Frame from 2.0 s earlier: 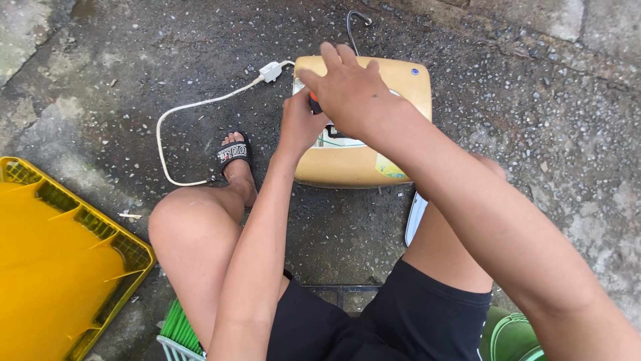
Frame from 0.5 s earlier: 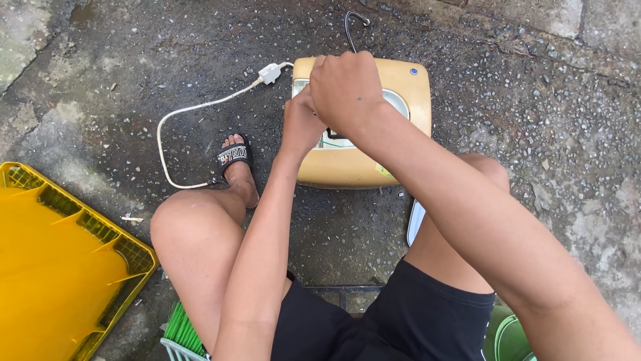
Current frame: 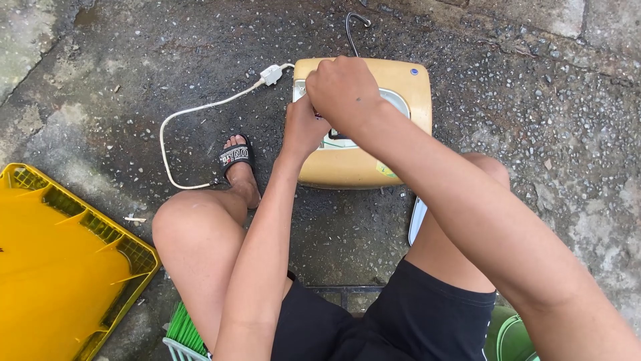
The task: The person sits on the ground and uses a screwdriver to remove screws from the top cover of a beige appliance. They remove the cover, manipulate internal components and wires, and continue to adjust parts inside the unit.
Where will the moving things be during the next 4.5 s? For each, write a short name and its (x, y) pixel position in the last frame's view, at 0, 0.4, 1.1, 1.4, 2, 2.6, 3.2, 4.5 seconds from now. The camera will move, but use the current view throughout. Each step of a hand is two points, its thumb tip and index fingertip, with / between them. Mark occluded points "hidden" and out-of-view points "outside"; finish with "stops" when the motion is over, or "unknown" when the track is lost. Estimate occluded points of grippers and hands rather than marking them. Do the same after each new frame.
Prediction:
orange and blue screwdriver: hidden (320, 90) (274, 45) (262, 70) (278, 50) (303, 71) (315, 81) (306, 80)
left hand: (331, 116)/(326, 109) (330, 103)/(323, 94) (304, 58)/(296, 47) (281, 77)/(273, 71) (299, 67)/(290, 58) (314, 82)/(310, 77) (317, 93)/(314, 87) (315, 95)/(309, 81)
right hand: (329, 92)/(332, 90) (362, 112)/(362, 86) (461, 130)/(455, 119) (444, 228)/(444, 223) (504, 138)/(508, 129) (367, 36)/(360, 25) (347, 43)/(340, 29) (313, 84)/(320, 73)

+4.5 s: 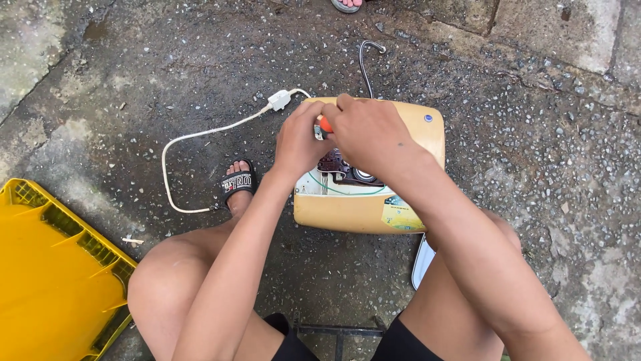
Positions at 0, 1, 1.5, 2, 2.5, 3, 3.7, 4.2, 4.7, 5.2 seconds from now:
orange and blue screwdriver: (325, 125) (329, 115) (327, 120) (327, 119) (323, 115) (323, 122) (296, 78) (262, 71) (269, 100) (281, 137)
left hand: (333, 139)/(328, 125) (323, 133)/(323, 126) (337, 139)/(326, 127) (328, 141)/(322, 128) (335, 137)/(323, 127) (329, 136)/(323, 130) (316, 104)/(311, 99) (294, 88)/(299, 72) (295, 124)/(296, 113) (297, 154)/(295, 148)
right hand: (332, 133)/(341, 120) (320, 132)/(352, 108) (337, 128)/(344, 112) (334, 137)/(336, 107) (331, 117)/(346, 110) (336, 124)/(332, 111) (364, 109)/(364, 104) (413, 157)/(406, 150) (442, 269)/(434, 261) (435, 269)/(433, 258)

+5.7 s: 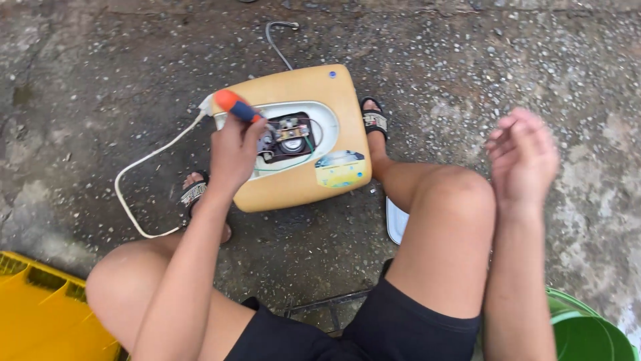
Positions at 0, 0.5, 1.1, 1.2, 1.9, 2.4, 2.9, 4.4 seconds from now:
orange and blue screwdriver: (241, 110) (248, 109) (256, 109) (257, 111) hidden hidden hidden hidden
left hand: (259, 124)/(256, 119) (257, 125)/(255, 121) (266, 124)/(262, 119) (266, 125)/(261, 119) (271, 130)/(267, 126) (276, 128)/(268, 121) (281, 124)/(265, 112) (277, 127)/(272, 118)
right hand: (518, 127)/(521, 112) (350, 66)/(338, 58) (350, 69)/(338, 60) (350, 71)/(338, 62) (260, 110)/(280, 107) (267, 106)/(282, 107) (263, 119)/(275, 105) (273, 115)/(266, 85)

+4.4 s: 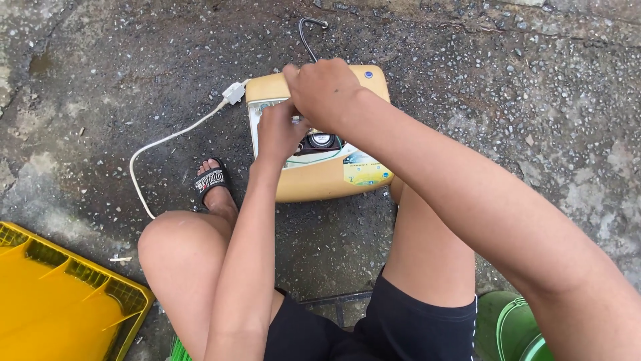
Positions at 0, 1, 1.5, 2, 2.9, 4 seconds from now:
left hand: (309, 122)/(304, 113) (310, 124)/(298, 112) (311, 120)/(301, 114) (309, 113)/(303, 114) (313, 116)/(308, 130) (316, 116)/(311, 125)
right hand: (309, 109)/(307, 79) (312, 108)/(294, 93) (310, 105)/(301, 101) (306, 107)/(315, 89) (312, 106)/(312, 95) (318, 106)/(304, 91)

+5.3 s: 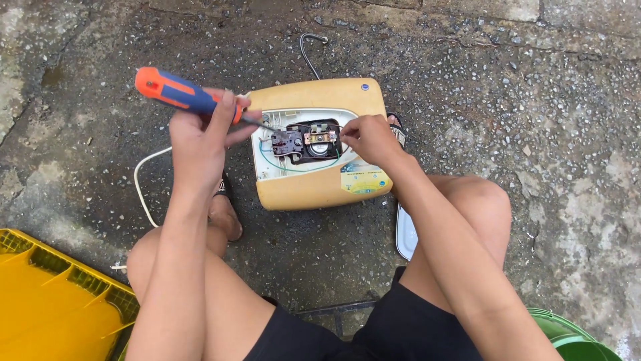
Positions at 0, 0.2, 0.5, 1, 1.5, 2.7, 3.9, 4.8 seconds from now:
orange and blue screwdriver: (195, 98) (181, 108) (191, 97) (179, 107) (188, 104) (202, 189) (257, 189) (226, 116)
small dark-handled screwdriver: hidden hidden hidden hidden hidden (439, 270) (471, 261) (551, 268)
left hand: (227, 92)/(232, 97) (209, 98)/(220, 106) (218, 84)/(228, 94) (197, 91)/(211, 102) (205, 90)/(217, 100) (199, 176)/(200, 180) (258, 176)/(258, 187) (258, 120)/(244, 116)
right hand: (348, 141)/(344, 137) (344, 154)/(341, 148) (344, 159)/(341, 154) (342, 144)/(340, 142) (331, 137)/(330, 126) (408, 228)/(407, 224) (459, 263)/(465, 272) (541, 169)/(548, 159)

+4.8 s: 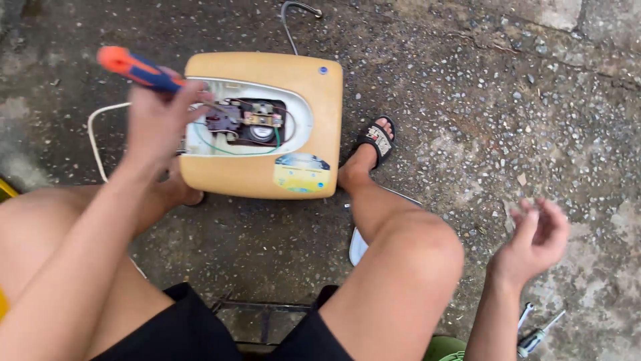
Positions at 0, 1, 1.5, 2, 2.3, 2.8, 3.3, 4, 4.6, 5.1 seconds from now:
orange and blue screwdriver: (155, 77) (240, 74) (237, 74) (235, 72) (247, 72) hidden hidden hidden hidden hidden
left hand: (197, 88)/(183, 81) (260, 96)/(255, 79) (257, 95)/(253, 78) (254, 100)/(252, 64) (256, 101)/(261, 100) (269, 97)/(262, 96) (275, 90)/(267, 75) (275, 107)/(268, 86) (273, 105)/(266, 101) (272, 101)/(256, 92)
right hand: (533, 211)/(544, 202) (221, 79)/(209, 54) (216, 79)/(204, 55) (215, 80)/(207, 56) (220, 64)/(266, 62) (257, 81)/(259, 72) (268, 70)/(280, 75) (265, 83)/(272, 70) (272, 98)/(265, 79) (254, 96)/(279, 69)

